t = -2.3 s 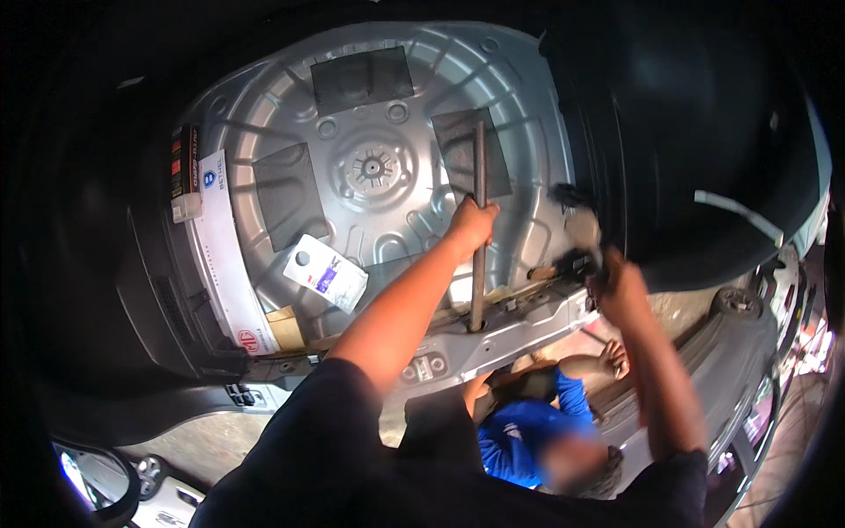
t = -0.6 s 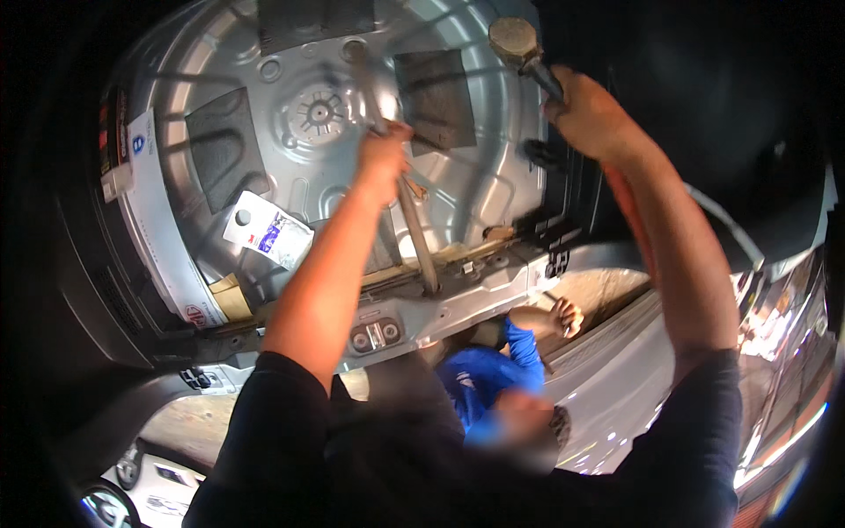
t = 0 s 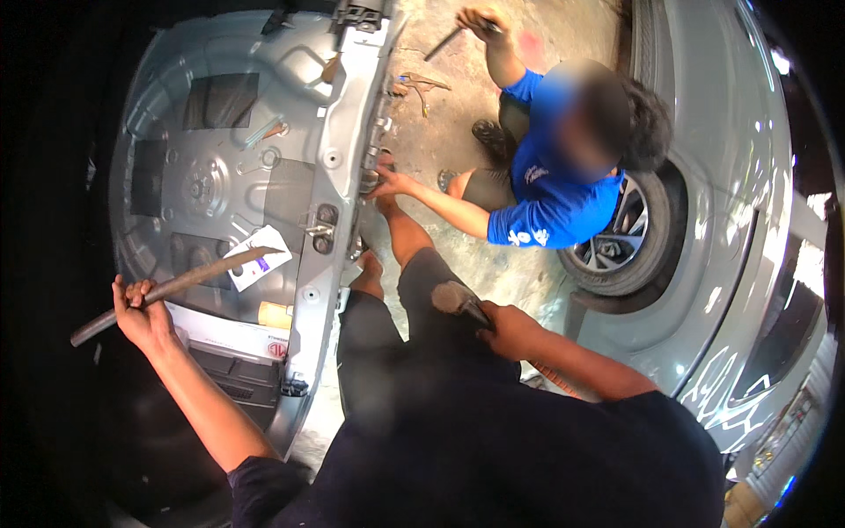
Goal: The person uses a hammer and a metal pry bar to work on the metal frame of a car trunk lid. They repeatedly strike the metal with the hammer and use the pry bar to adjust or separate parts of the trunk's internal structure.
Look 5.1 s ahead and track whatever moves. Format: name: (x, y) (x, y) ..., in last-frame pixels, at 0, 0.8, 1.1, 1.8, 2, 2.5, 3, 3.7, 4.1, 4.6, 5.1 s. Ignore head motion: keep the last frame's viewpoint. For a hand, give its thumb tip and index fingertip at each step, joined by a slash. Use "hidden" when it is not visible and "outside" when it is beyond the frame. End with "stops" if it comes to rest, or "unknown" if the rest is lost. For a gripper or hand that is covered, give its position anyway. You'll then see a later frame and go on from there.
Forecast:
metal pry bar: (172, 286) (366, 350) (340, 353) (306, 352) (309, 341) (362, 314) (446, 332) (525, 347) stops
orange-handled sledge hammer: (499, 330) (528, 360) (527, 367) hidden hidden hidden (459, 464) (443, 462) (459, 458) (487, 440) (506, 432)
left hand: (117, 282)/(122, 275) (435, 421)/(423, 416) (412, 422)/(393, 425) (333, 420)/(330, 418) (333, 417)/(329, 415) (401, 413)/(397, 406) (488, 420)/(487, 417) (497, 435)/(501, 420) (500, 411)/(504, 395) (590, 401)/(597, 393) (606, 375)/(617, 376)
right hand: (479, 336)/(482, 319) (523, 367)/(521, 369) (523, 373)/(522, 371) (485, 433)/(486, 424) (481, 441)/(482, 433) (460, 460)/(457, 453) (443, 454)/(438, 450) (423, 457)/(420, 449) (442, 456)/(438, 460) (467, 438)/(467, 437) (500, 404)/(500, 405)

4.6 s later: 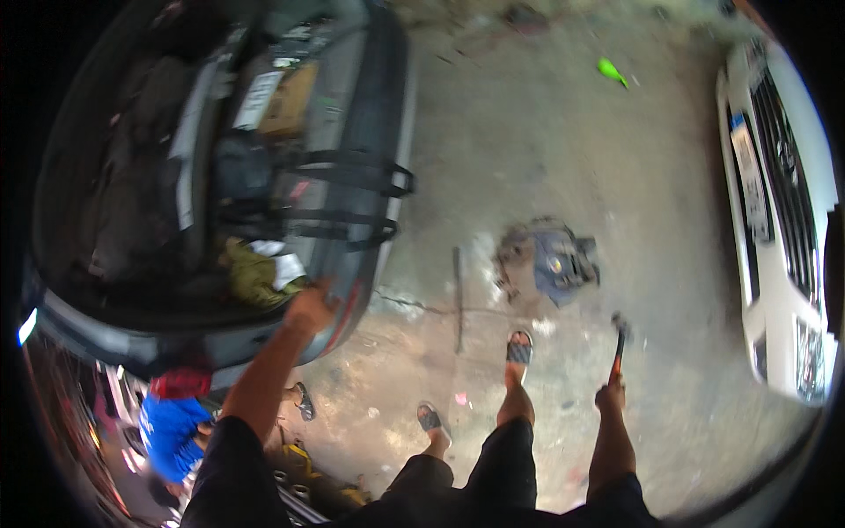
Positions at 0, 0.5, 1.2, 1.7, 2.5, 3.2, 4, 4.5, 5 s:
orange-handled sledge hammer: (618, 354) (635, 300) stops
gray canvas tool bag: (548, 263) (551, 270) (524, 274) (546, 263) (549, 259) (456, 256) stops
black backpack: (247, 182) (247, 182) (247, 182) (247, 182) (247, 182) (247, 182) (222, 203) (221, 202) (206, 196)
left hand: (339, 301)/(333, 279) (327, 248)/(323, 212) (332, 246)/(319, 216) (331, 246)/(318, 213) (340, 249)/(331, 219) (359, 250)/(354, 222) (371, 248)/(369, 224) (367, 245)/(364, 221) (361, 238)/(359, 215)
right hand: (603, 391)/(617, 375) (574, 297)/(586, 285) (467, 304)/(470, 287) (512, 280)/(554, 264) (509, 308)/(518, 289) (441, 213)/(439, 204) (245, 208)/(226, 192) (266, 217)/(234, 191) (266, 293)/(245, 273)

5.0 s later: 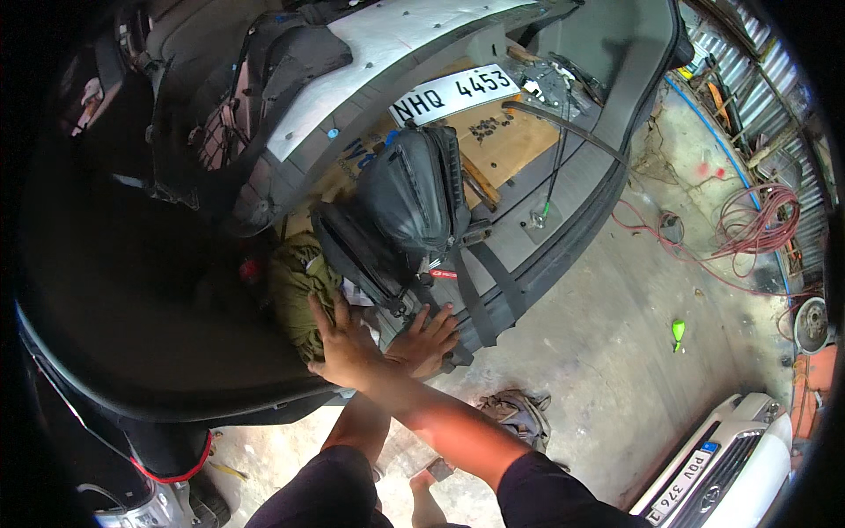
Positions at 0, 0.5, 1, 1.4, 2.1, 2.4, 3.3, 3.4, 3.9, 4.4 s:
black backpack: (400, 205) (400, 205) (400, 205) (400, 205) (400, 205) (400, 205) (344, 254) (344, 255) (305, 397) (305, 397)
olive green cloth: (301, 290) (270, 259) (290, 290) (296, 323) (308, 275) (309, 375) stops
small wooden-handled hammer: (478, 182) (478, 182) (478, 182) (478, 182) (478, 182) (478, 182) (478, 182) (478, 182) (452, 170) (450, 162)
left hand: (450, 360)/(464, 336) (443, 348)/(457, 325) (452, 350)/(463, 326) (447, 339)/(457, 320) (436, 340)/(443, 319) (442, 354)/(453, 333) stops
right hand: (322, 343)/(313, 298) (308, 238)/(299, 190) (323, 351)/(297, 305) (327, 357)/(315, 317) (338, 335)/(332, 284) (335, 308)/(347, 250) (322, 318)/(300, 281) (321, 326)/(300, 290) (460, 203)/(478, 183) (487, 181)/(492, 169)

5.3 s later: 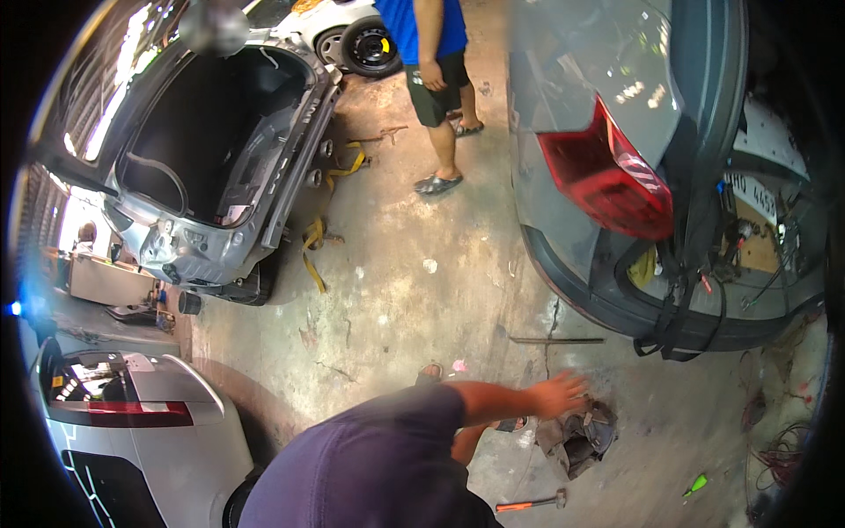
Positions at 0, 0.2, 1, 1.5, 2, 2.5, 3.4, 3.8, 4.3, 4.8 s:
small wooden-handled hammer: hidden hidden hidden (562, 472) (498, 480) (493, 496) (510, 499) (507, 512) (469, 526) outside
left hand: (574, 415)/(590, 406) (430, 393)/(437, 384) (343, 395)/(341, 394) (356, 301)/(358, 293) (432, 371)/(463, 351) (489, 457)/(520, 443) (490, 478)/(532, 468) (439, 508)/(482, 499) outside unknown
right hand: (543, 508)/(539, 511) (539, 505)/(537, 507) (522, 470)/(531, 463) (528, 490)/(535, 488) (474, 480)/(483, 472) (460, 503)/(478, 488) (477, 514)/(490, 507) (483, 519)/(488, 520) (456, 523)/(454, 525) outside

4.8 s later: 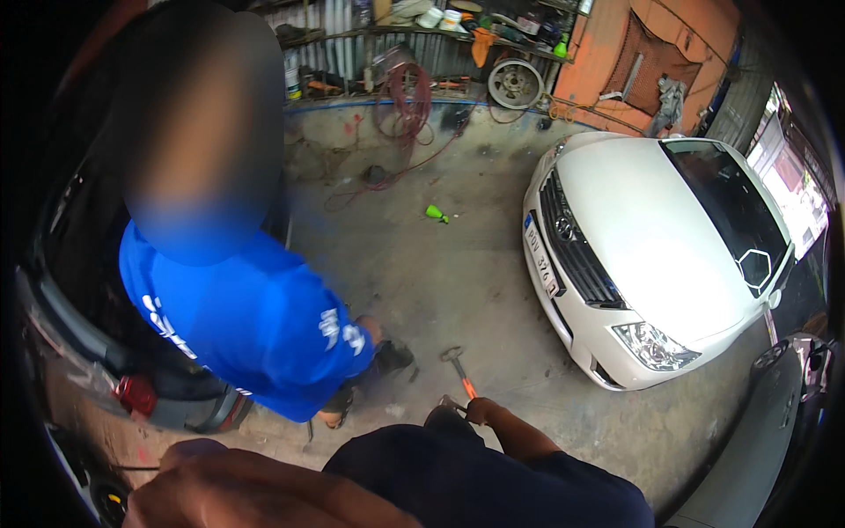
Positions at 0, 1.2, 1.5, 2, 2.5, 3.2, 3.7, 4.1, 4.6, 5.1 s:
small wooden-handled hammer: (457, 405) (435, 181) (437, 199) (441, 234) (444, 267) (427, 295) (412, 318) hidden hidden hidden
wooden-handled pick hammer: hidden (530, 31) (530, 31) (521, 43) hidden hidden (425, 223) (413, 325) (362, 483) outside
left hand: outside (436, 178)/(429, 177) (432, 152)/(425, 154) (427, 192)/(424, 196) (450, 250)/(448, 257) (484, 275)/(481, 289) (539, 320)/(540, 326) (595, 428)/(594, 432) (563, 477)/(561, 472) outside
right hand: (465, 421)/(472, 420) (548, 111)/(548, 112) (549, 54)/(551, 55) (526, 49)/(531, 48) unknown

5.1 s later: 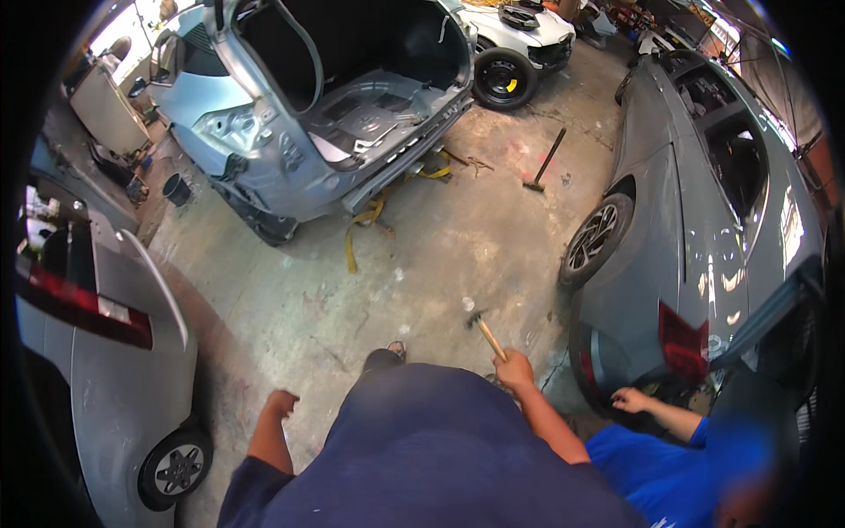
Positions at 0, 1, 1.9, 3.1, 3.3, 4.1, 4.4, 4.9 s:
wooden-handled pick hammer: (490, 338) (492, 121) (447, 87) (458, 92) (453, 86) (464, 90) (462, 86) (466, 94)
left hand: (290, 400)/(287, 400) (396, 167)/(392, 167) (422, 141)/(408, 141) (421, 142)/(408, 141) (421, 142)/(407, 143) (421, 133)/(408, 133) (431, 118)/(417, 124) (432, 113)/(424, 123)
right hand: (486, 357)/(494, 357) (503, 129)/(499, 120) (462, 83)/(452, 79) (472, 90)/(464, 90) (468, 85)/(460, 82) (477, 90)/(471, 88) (474, 88)/(471, 87) (468, 106)/(471, 104)

